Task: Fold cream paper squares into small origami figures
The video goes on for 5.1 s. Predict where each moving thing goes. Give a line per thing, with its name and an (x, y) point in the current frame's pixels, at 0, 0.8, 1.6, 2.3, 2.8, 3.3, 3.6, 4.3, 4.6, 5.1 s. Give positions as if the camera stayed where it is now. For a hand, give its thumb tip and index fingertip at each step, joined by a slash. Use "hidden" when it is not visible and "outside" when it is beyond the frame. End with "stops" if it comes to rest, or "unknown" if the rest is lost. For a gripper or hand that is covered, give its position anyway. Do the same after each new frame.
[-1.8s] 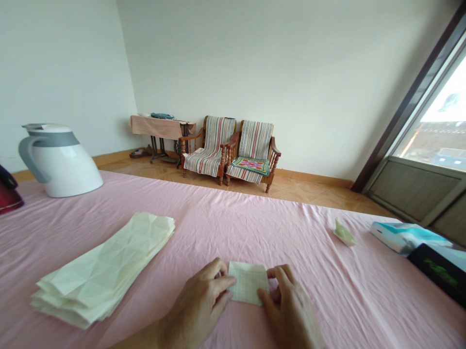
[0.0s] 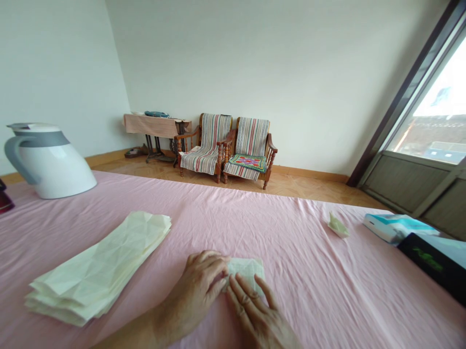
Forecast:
small folded cream paper: (245, 272) (243, 274) (243, 276) (245, 277) (249, 291) (247, 284) (250, 280) (246, 277) stops
left hand: (223, 279)/(232, 279) (223, 280)/(230, 280) (227, 287)/(231, 257) (225, 296)/(238, 293) (237, 306)/(243, 311) (242, 308)/(245, 315) (243, 314)/(249, 318) (242, 315)/(248, 323) (243, 317)/(243, 330) (242, 318)/(258, 316)
right hand: outside/(221, 293) outside/(228, 298) (259, 299)/(255, 280) (264, 294)/(257, 266) (271, 288)/(263, 298) (268, 304)/(261, 318) (270, 295)/(267, 307) (267, 284)/(271, 293) stops

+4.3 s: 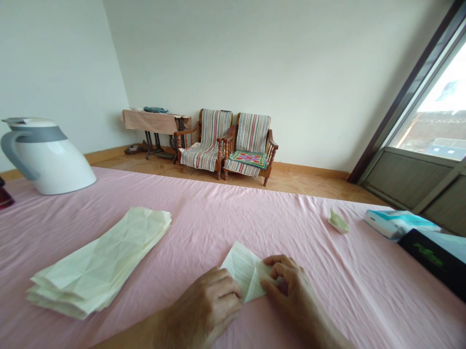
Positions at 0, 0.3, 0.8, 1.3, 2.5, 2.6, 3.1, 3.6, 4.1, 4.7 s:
small folded cream paper: (246, 272) (246, 272) (248, 270) (249, 271) (250, 270) (251, 270) (250, 272) (246, 285) stops
left hand: (242, 309)/(248, 317) (242, 311)/(243, 324) (242, 312)/(258, 310) (241, 312)/(258, 312) (240, 310)/(252, 322) (238, 308)/(248, 319) (225, 278)/(243, 282) (239, 310)/(236, 325) (233, 296)/(224, 300) (233, 292)/(226, 297)
right hand: (267, 278)/(271, 288) (269, 281)/(270, 287) (268, 281)/(269, 287) (272, 274)/(272, 276) (261, 310)/(250, 287) (257, 314)/(248, 289) (264, 308)/(256, 283) (260, 297)/(250, 296) (269, 321)/(253, 312) (272, 318)/(255, 311)

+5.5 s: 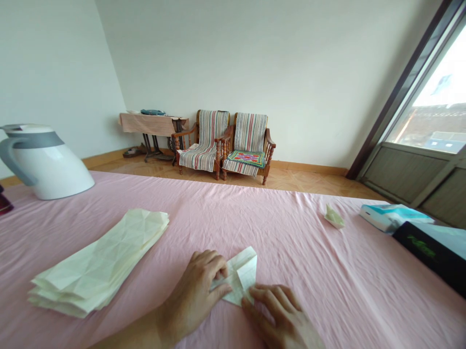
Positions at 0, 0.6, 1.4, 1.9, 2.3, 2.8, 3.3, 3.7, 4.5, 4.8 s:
left hand: (227, 288)/(226, 282) (240, 291)/(241, 297) (233, 290)/(248, 298) (210, 290)/(247, 277) (218, 289)/(244, 275) (227, 297)/(241, 305) (235, 305)/(239, 304) (227, 281)/(231, 289) (235, 306)/(237, 306) (235, 307)/(238, 305)
right hand: (254, 318)/(241, 301) (253, 320)/(242, 302) (263, 322)/(251, 317) (242, 336)/(235, 308) outside/(222, 309) (255, 293)/(240, 270) (264, 311)/(241, 273) (262, 301)/(242, 271) (257, 299)/(245, 284) (258, 299)/(245, 279)

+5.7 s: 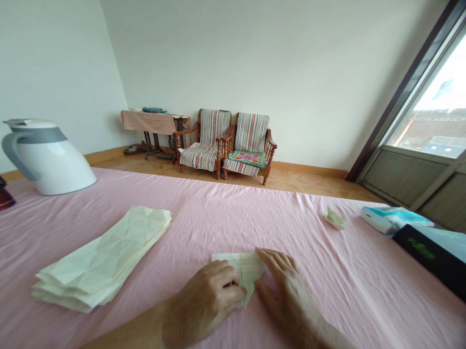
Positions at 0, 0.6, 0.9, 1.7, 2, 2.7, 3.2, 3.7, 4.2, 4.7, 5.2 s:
left hand: (243, 302)/(248, 304) (242, 299)/(252, 297) (242, 299)/(248, 300) (228, 269)/(234, 269) (227, 268)/(232, 274) (227, 274)/(229, 283) (211, 282)/(219, 291) (235, 304)/(243, 277) (228, 283)/(225, 286) (218, 271)/(219, 268) (213, 266)/(220, 261)
right hand: (264, 278)/(256, 253) (264, 272)/(255, 254) (260, 271)/(248, 264) (256, 270)/(244, 263) (256, 268)/(244, 267) (258, 274)/(244, 271) (276, 277)/(259, 274) (269, 280)/(253, 263) (251, 290)/(246, 268) (269, 275)/(265, 261) (270, 273)/(263, 257)

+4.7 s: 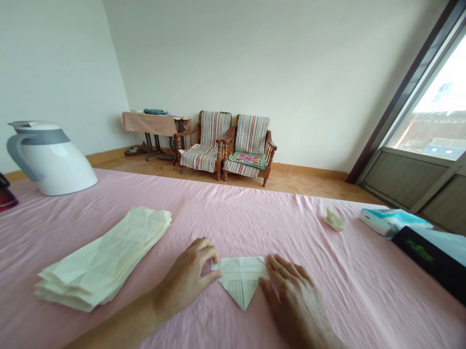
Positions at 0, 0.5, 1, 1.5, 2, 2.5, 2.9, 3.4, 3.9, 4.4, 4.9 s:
left hand: (217, 271)/(217, 269) (212, 267)/(219, 262) (216, 259)/(216, 263) (222, 264)/(227, 273) (228, 280)/(229, 288) (228, 285)/(230, 291) (226, 287)/(227, 296) (227, 279)/(222, 285) (226, 276)/(218, 280) (225, 273)/(217, 277) (224, 274)/(221, 275)
right hand: (268, 275)/(264, 262) (268, 274)/(262, 257) (264, 277)/(262, 251) (272, 271)/(264, 274) (266, 280)/(259, 288) (264, 284)/(259, 294) (265, 288)/(258, 290) (271, 282)/(273, 293) (270, 277)/(276, 289) (272, 273)/(273, 284) (273, 273)/(271, 280)

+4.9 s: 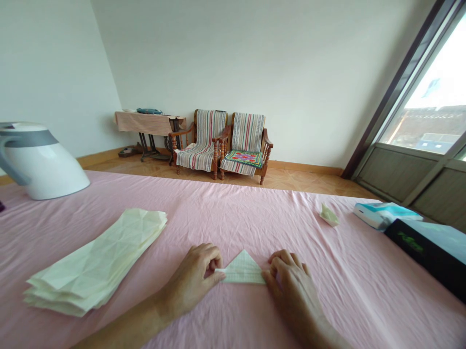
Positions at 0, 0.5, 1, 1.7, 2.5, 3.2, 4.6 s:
left hand: (221, 272)/(218, 274) (230, 281)/(238, 287) (234, 290)/(254, 280) (235, 287)/(252, 278) (217, 288)/(226, 290) (216, 289)/(225, 290) (220, 283)/(216, 288)
right hand: (270, 270)/(268, 277) (268, 269)/(270, 278) (269, 269)/(270, 279) (254, 303)/(249, 282) (273, 287)/(267, 281) (238, 319)/(233, 283) (263, 297)/(255, 280)

